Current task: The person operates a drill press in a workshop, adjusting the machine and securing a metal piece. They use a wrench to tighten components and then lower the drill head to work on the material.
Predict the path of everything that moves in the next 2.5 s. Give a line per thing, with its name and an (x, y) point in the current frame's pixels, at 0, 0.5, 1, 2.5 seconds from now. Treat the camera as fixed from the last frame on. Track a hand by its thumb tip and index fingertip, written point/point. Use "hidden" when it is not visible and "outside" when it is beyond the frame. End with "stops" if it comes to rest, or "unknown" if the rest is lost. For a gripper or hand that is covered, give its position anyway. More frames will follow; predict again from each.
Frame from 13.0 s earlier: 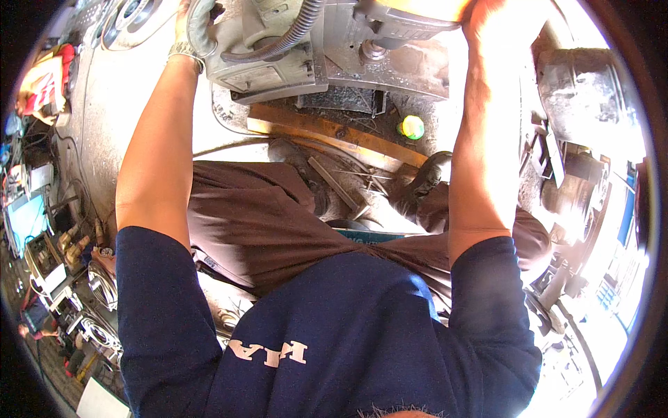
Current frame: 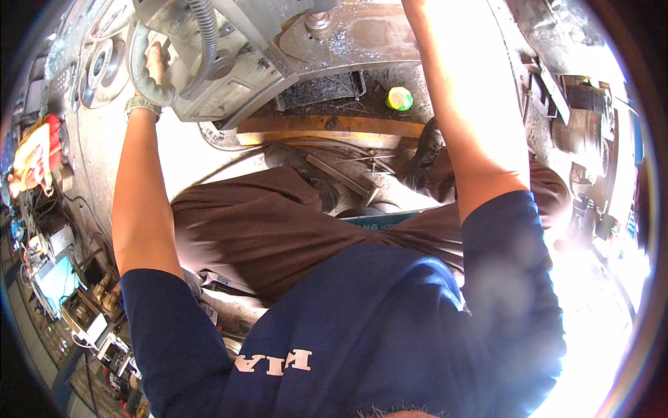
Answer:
grey and orange magnetic drill press: (214, 52) (218, 59) (205, 73) (224, 47)
thin metal wrench: hidden hidden (340, 88) (358, 100)
left hand: (157, 45)/(164, 46) (160, 73)/(168, 79) (148, 81)/(157, 83) (163, 55)/(172, 54)

